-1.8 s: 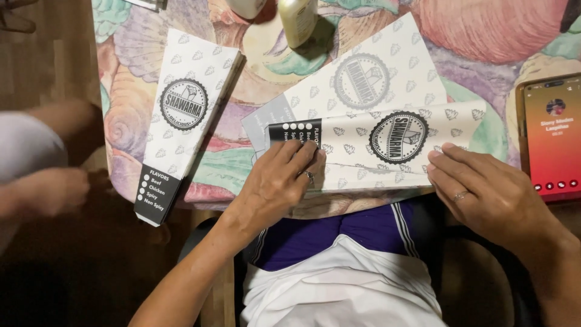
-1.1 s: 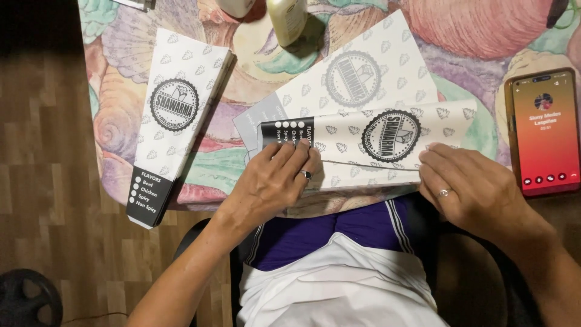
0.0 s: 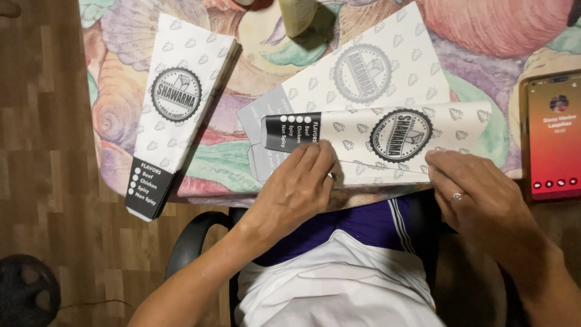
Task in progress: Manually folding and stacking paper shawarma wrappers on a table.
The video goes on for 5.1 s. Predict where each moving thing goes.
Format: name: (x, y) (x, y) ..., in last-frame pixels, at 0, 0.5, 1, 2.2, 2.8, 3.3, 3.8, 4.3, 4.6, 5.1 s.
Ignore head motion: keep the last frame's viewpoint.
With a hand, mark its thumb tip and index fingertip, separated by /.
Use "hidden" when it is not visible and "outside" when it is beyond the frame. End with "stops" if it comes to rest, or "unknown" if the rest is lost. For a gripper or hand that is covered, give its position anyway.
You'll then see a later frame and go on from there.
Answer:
glue bottle with red nozzle: (298, 15) (298, 15) (298, 15) (297, 3) (345, 110) (324, 111) (318, 111) (512, 84) (333, 95) (536, 69)
bunch of nested shawarma wrappers: (381, 137) (379, 138) (382, 137) (376, 137) (376, 141) (379, 139) (408, 134) (376, 134) (405, 134) (376, 135)
left hand: (327, 159)/(320, 169) (320, 158)/(329, 149) (336, 175)/(336, 165) (344, 175)/(373, 157) (345, 175)/(370, 155) (348, 180)/(371, 164) (361, 188)/(372, 177) (343, 176)/(377, 155) (353, 186)/(363, 179) (337, 176)/(377, 156)
right hand: (435, 183)/(432, 172) (421, 166)/(403, 165) (428, 162)/(395, 164) (306, 23)/outside (358, 108)/(328, 101) (321, 139)/(312, 103) (304, 125)/(312, 106) (471, 94)/(516, 71) (313, 110)/(322, 101) (501, 81)/(526, 74)

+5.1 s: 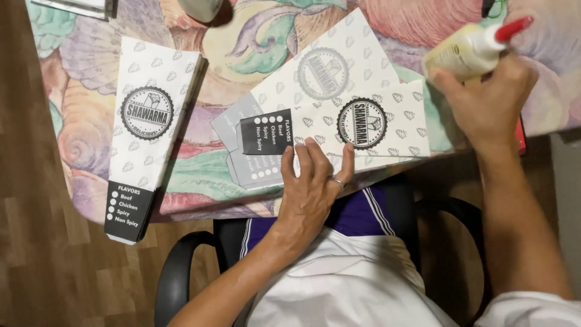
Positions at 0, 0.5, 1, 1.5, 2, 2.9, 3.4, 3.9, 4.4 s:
glue bottle with red nozzle: (468, 53) (441, 25) (441, 25) (445, 14) (306, 96) (388, 73) (330, 82) (403, 76) (231, 113)
bunch of nested shawarma wrappers: (345, 126) (347, 126) (345, 126) (345, 125) (344, 128) (343, 126) (324, 128) (344, 126) (350, 121)
left hand: (317, 170)/(349, 145) (316, 172)/(351, 146) (321, 171)/(350, 146) (317, 168)/(363, 150) (328, 176)/(351, 161) (317, 167)/(359, 151) (321, 176)/(355, 153) (321, 170)/(362, 152) (331, 190)/(340, 178)
right hand: (442, 66)/(460, 58) (433, 59)/(483, 20) (389, 164)/(394, 155) (427, 19)/(456, 15) (295, 117)/(304, 92) (374, 84)/(392, 70) (307, 108)/(319, 107) (380, 86)/(407, 74) (226, 135)/(221, 109)

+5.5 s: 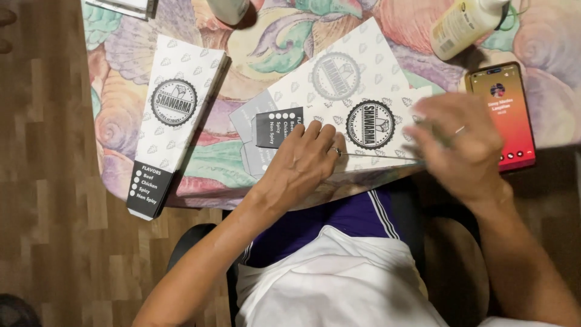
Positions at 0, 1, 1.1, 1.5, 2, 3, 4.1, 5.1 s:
bunch of nested shawarma wrappers: (354, 126) (355, 130) (354, 134) (343, 138) (412, 252) (381, 103) (348, 63) (348, 63)
folded paper shawarma wrapper: hidden hidden hidden hidden (333, 82) (329, 123) (330, 115) (330, 115)
left hand: (312, 148)/(329, 145) (343, 124)/(321, 133) (327, 124)/(331, 123) (333, 126)/(315, 146) (266, 41)/(256, 47) (301, 137)/(311, 136) (286, 143)/(289, 133) (284, 137)/(296, 135)
right hand: (404, 124)/(418, 111) (380, 139)/(383, 121) (368, 134)/(366, 121) (339, 130)/(350, 114) (426, 304)/(413, 292) (442, 90)/(434, 93) (389, 144)/(383, 141) (388, 142)/(386, 140)

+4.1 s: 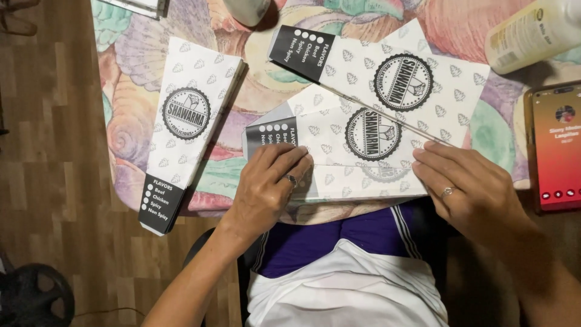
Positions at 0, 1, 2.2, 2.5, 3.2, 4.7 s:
bunch of nested shawarma wrappers: (381, 77) (381, 77) (395, 53) (405, 44) (407, 44) (426, 63)
folded paper shawarma wrapper: (356, 136) (356, 137) (353, 136) (342, 137) (351, 137) (345, 160)
left hand: (305, 164)/(308, 156) (303, 158)/(317, 159) (337, 151)/(330, 109) (327, 153)/(296, 114) (259, 156)/(244, 125) (341, 180)/(322, 123)
right hand: (423, 172)/(415, 168) (421, 172)/(419, 169) (363, 164)/(365, 107) (369, 161)/(370, 102) (370, 160)/(374, 99) (403, 139)/(431, 114)

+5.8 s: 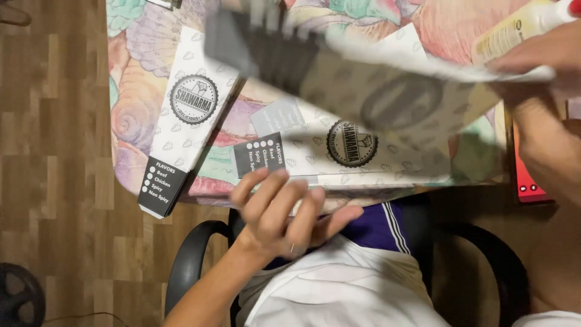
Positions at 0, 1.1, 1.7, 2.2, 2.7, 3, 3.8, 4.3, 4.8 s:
bunch of nested shawarma wrappers: (372, 82) (365, 142) (408, 119) (446, 99) (466, 111) stops
folded paper shawarma wrapper: hidden hidden (350, 109) (341, 123) (370, 182) (354, 141) (348, 126) (347, 126) (339, 148)
left hand: (362, 212)/(316, 197) (338, 148)/(328, 148) (307, 106)/(292, 111) (303, 135)/(297, 139) (320, 206)/(320, 215) (318, 186)/(315, 189) (330, 191)/(315, 157) (279, 190)/(258, 159) (301, 179)/(288, 148)
right hand: (501, 65)/(499, 71) (367, 151)/(376, 147) unknown

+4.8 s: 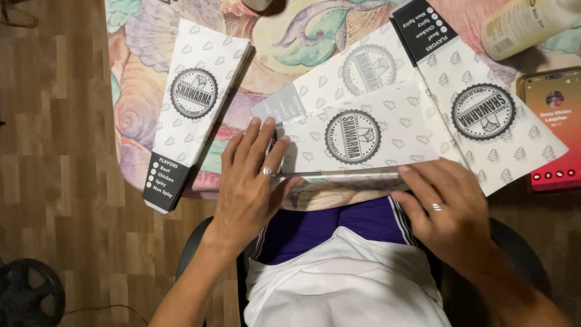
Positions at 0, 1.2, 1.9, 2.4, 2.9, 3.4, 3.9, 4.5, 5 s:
bunch of nested shawarma wrappers: (473, 96) hidden hidden (404, 128) (369, 130) (365, 143) (440, 287) (371, 206) (373, 199)
folded paper shawarma wrapper: (340, 139) (355, 147) (347, 125) (352, 101) stops
left hand: (302, 172)/(286, 140) (342, 176)/(302, 131) (348, 146)/(341, 133) (346, 111)/(335, 100) (342, 122)/(329, 123) (350, 134)/(335, 131) (318, 87)/(305, 89) (368, 232)/(356, 202) (363, 206)/(356, 205)

